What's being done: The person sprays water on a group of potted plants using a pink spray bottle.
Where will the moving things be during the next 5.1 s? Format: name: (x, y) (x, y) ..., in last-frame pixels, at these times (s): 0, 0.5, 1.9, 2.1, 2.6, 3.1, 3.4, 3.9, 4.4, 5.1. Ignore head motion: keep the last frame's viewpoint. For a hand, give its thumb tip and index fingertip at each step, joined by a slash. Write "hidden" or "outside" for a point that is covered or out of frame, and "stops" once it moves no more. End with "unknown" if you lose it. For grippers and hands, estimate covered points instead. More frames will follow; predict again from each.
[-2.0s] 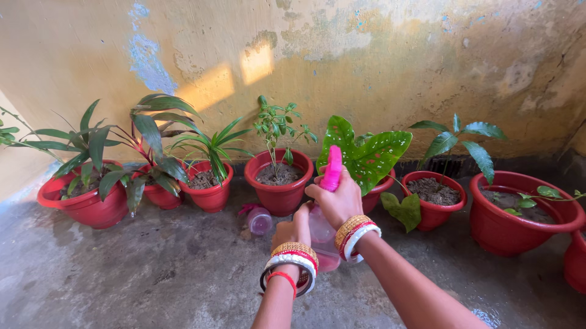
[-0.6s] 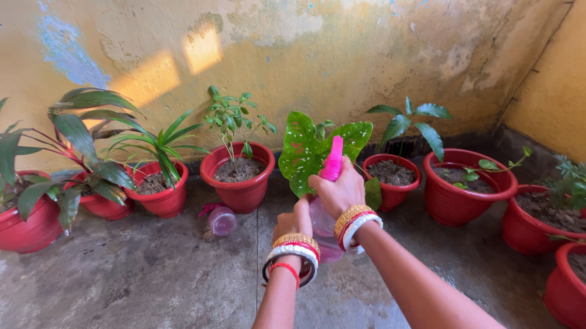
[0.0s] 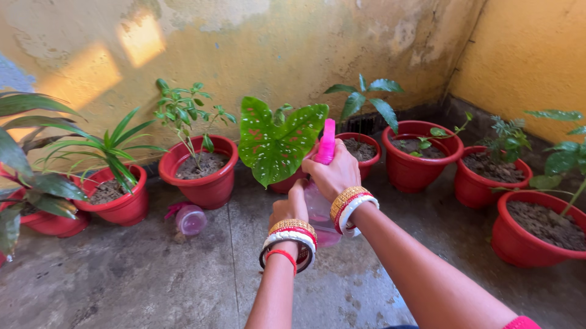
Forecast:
pink spray bottle: (321, 186) (330, 187) (364, 179) (363, 178) (360, 179) (363, 180) (366, 181) (386, 184) (396, 187) (414, 188)
left hand: (303, 178)/(297, 208) (313, 177)/(304, 205) (350, 166)/(338, 195) (349, 166)/(339, 192) (347, 163)/(334, 189) (349, 167)/(337, 191) (352, 169)/(335, 190) (374, 170)/(363, 194) (384, 173)/(372, 197) (403, 171)/(386, 193)
right hand: (306, 164)/(318, 154) (317, 163)/(332, 153) (353, 154)/(369, 142) (357, 152)/(372, 146) (361, 150)/(378, 140) (370, 152)/(389, 142) (376, 155)/(392, 148) (394, 158)/(416, 151) (404, 158)/(428, 153) (425, 161)/(447, 155)

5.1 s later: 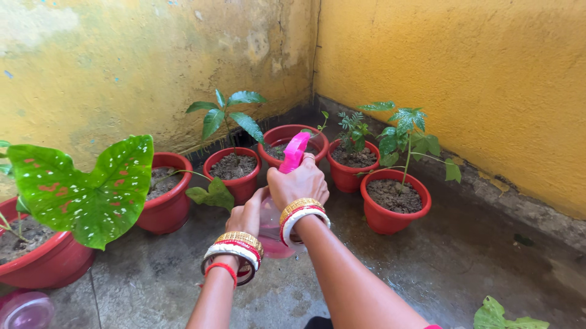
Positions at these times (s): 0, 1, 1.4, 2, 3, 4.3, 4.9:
pink spray bottle: (279, 198) (300, 190) (322, 189) (346, 186) (374, 189) (333, 177) (304, 181)
left hand: (264, 184)/(263, 207) (283, 179)/(278, 203) (307, 178)/(304, 202) (332, 174)/(330, 197) (360, 177)/(359, 185) (318, 168)/(316, 188) (282, 176)/(288, 198)
right hand: (277, 172)/(300, 159) (292, 168)/(305, 160) (313, 165)/(333, 152) (345, 163)/(362, 153) (380, 164)/(403, 160) (324, 154)/(342, 141) (272, 167)/(302, 152)

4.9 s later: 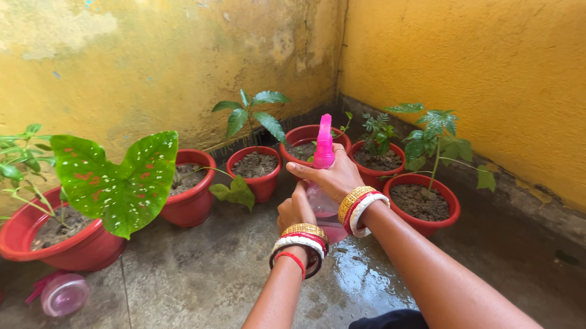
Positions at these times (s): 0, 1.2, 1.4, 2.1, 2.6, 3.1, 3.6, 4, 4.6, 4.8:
pink spray bottle: (323, 183) (294, 189) (292, 192) (278, 197) (266, 199) (255, 202) (234, 212) (215, 228) (188, 240) (170, 247)
left hand: (302, 177)/(307, 199) (276, 185)/(284, 208) (272, 188)/(279, 212) (256, 191)/(261, 219) (243, 194)/(245, 223) (234, 198)/(239, 226) (211, 211)/(221, 238) (190, 226)/(202, 254) (161, 243)/(178, 272) (138, 252)/(154, 281)
right hand: (292, 168)/(323, 153) (278, 176)/(294, 163) (272, 178)/(290, 165) (256, 184)/(273, 167) (244, 186)/(261, 169) (235, 189)/(249, 175) (214, 200)/(229, 187) (190, 217)/(207, 201) (159, 232)/(170, 212) (141, 241)/(159, 224)

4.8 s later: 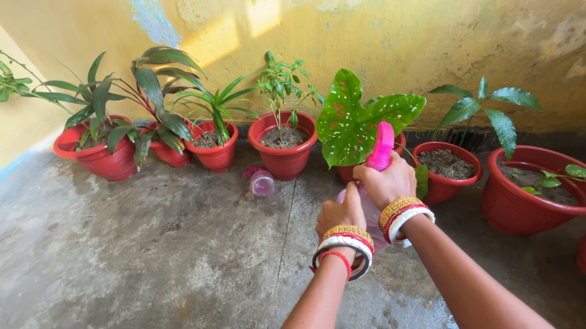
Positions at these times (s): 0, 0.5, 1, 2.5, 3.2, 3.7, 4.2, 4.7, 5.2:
pink spray bottle: (372, 190) (345, 190) (334, 182) (294, 182) (279, 189) (266, 192) (265, 191) (259, 192) (252, 189)
left hand: (354, 180)/(342, 208) (325, 179)/(319, 209) (313, 173)/(310, 203) unknown
right hand: (357, 172)/(370, 168) (330, 172)/(344, 161) (319, 164)/(333, 162) (272, 172)/(294, 160) (260, 177)/(278, 168) (246, 182)/(263, 171) (247, 178)/(264, 168) (239, 181)/(257, 167) (213, 177)/(239, 159)

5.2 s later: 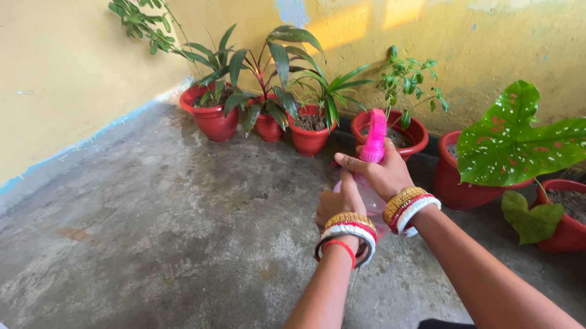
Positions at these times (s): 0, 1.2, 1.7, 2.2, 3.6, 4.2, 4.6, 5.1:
pink spray bottle: (370, 178) (349, 180) (332, 173) (328, 167) (335, 176) (322, 177) (313, 178) (296, 181)
left hand: (348, 170)/(343, 203) (330, 172)/(328, 204) unknown
right hand: (340, 157)/(361, 146) (328, 164)/(337, 149) (300, 164)/(318, 143) (302, 147)/(320, 134) (312, 165)/(330, 152) (303, 168)/(323, 155) (295, 168)/(311, 159) (278, 170)/(290, 155)

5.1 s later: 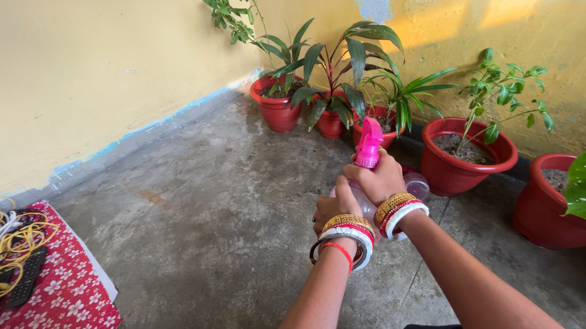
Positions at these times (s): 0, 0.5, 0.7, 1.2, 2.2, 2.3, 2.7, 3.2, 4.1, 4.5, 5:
pink spray bottle: (363, 184) (354, 182) (361, 180) (382, 180) (422, 183) (426, 185) (433, 187) (448, 193) (483, 203) (495, 203) (505, 201)
left hand: (342, 175)/(339, 206) (333, 172)/(330, 203) (341, 171)/(335, 202) (362, 168)/(356, 199) (402, 168)/(392, 203) (405, 169)/(390, 202) (413, 172)/(400, 207) (428, 176)/(414, 210) (474, 181)/(452, 216) (486, 180)/(462, 216) (489, 181)/(463, 216)
right hand: (348, 170)/(359, 156) (339, 168)/(349, 155) (346, 166)/(356, 155) (369, 164)/(382, 155) (410, 166)/(425, 155) (412, 167)/(426, 155) (419, 168)/(438, 163) (435, 172)/(454, 170) (468, 182)/(490, 179) (482, 180)/(501, 179) (493, 179)/(510, 183)

